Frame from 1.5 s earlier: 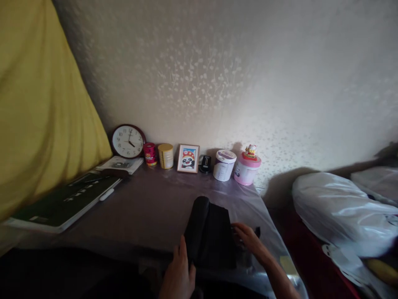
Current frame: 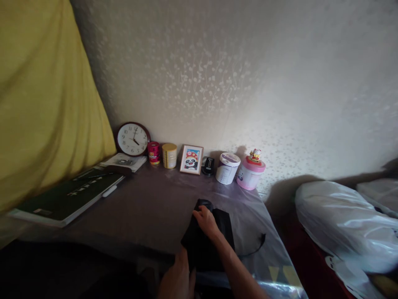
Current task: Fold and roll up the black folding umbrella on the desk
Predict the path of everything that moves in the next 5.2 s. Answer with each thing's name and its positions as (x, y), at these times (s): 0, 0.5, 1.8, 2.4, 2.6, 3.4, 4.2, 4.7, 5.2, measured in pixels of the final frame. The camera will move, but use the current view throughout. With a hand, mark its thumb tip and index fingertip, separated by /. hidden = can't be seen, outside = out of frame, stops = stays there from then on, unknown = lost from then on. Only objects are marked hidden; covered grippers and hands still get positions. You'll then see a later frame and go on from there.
left hand: (188, 269)/(186, 245) (184, 276)/(197, 239) (185, 271)/(186, 238) (185, 270)/(187, 237) (184, 273)/(187, 238) (184, 270)/(189, 243) (183, 268)/(196, 237) (183, 272)/(191, 235) (183, 270)/(189, 237)
right hand: (195, 211)/(195, 209) (191, 217)/(186, 219) (232, 227)/(227, 226) (224, 220)/(223, 220) (223, 218)/(221, 218) (196, 208)/(198, 205) (190, 219)/(184, 219) (198, 204)/(193, 203) (194, 213)/(188, 213)

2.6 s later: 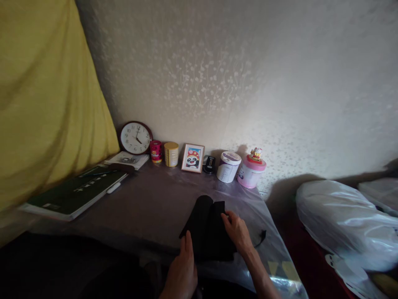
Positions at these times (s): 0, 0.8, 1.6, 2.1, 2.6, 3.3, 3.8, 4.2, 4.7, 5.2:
left hand: (185, 265)/(189, 232) (185, 263)/(191, 237) (185, 261)/(197, 232) (185, 264)/(193, 231) (185, 263)/(191, 232) (188, 258)/(190, 231) (188, 258)/(190, 231) (186, 258)/(191, 235) (187, 259)/(187, 237) (187, 260)/(191, 232)
right hand: (223, 214)/(221, 214) (197, 205)/(199, 201) (192, 215)/(186, 214) (199, 201)/(194, 200) (195, 209)/(190, 210) (226, 213)/(222, 215) (214, 209)/(214, 212) (201, 205)/(201, 204) (191, 209)/(188, 207) (188, 212)/(183, 210)

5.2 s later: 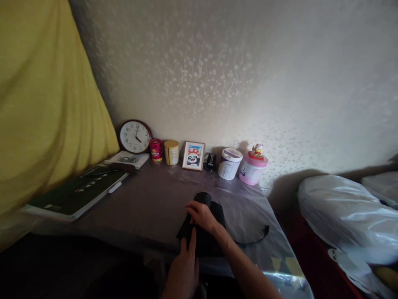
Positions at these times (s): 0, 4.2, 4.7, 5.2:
black folding umbrella: (201, 225) (228, 213) (227, 215) (228, 217)
left hand: (190, 258)/(194, 230) (227, 249)/(220, 221) (225, 254)/(215, 224) unknown
right hand: (190, 210)/(185, 209) (231, 199)/(229, 196) (227, 201)/(228, 198) (228, 203)/(227, 202)

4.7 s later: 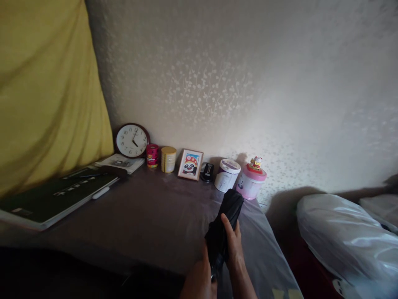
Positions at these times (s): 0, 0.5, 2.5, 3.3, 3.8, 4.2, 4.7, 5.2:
black folding umbrella: (223, 233) (224, 235) (223, 237) (215, 234) (211, 240) (208, 239) (208, 242) (206, 244)

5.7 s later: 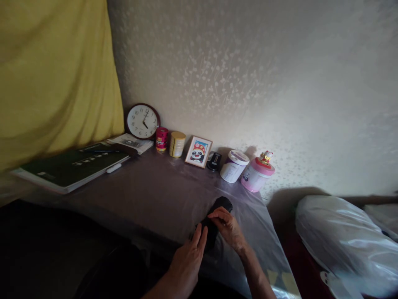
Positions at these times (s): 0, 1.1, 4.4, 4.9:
black folding umbrella: (211, 225) (207, 220) (213, 215) (218, 225)
left hand: (196, 262)/(208, 229) (183, 230)/(188, 212) (201, 240)/(201, 234) (194, 246)/(200, 218)
right hand: (212, 217)/(208, 218) (250, 240)/(245, 236) unknown

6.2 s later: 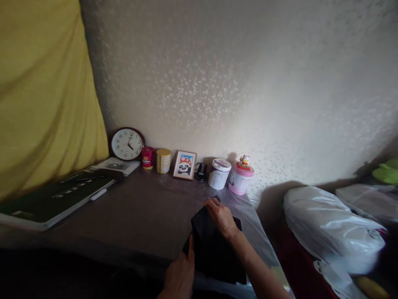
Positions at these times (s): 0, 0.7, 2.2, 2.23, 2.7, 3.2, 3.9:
left hand: (183, 265)/(191, 239) (191, 270)/(202, 236) (191, 273)/(204, 236) (191, 273)/(203, 236) (190, 282)/(201, 237) (189, 275)/(198, 246) (198, 265)/(203, 238)
right hand: (207, 206)/(204, 207) (197, 215)/(196, 218) unknown

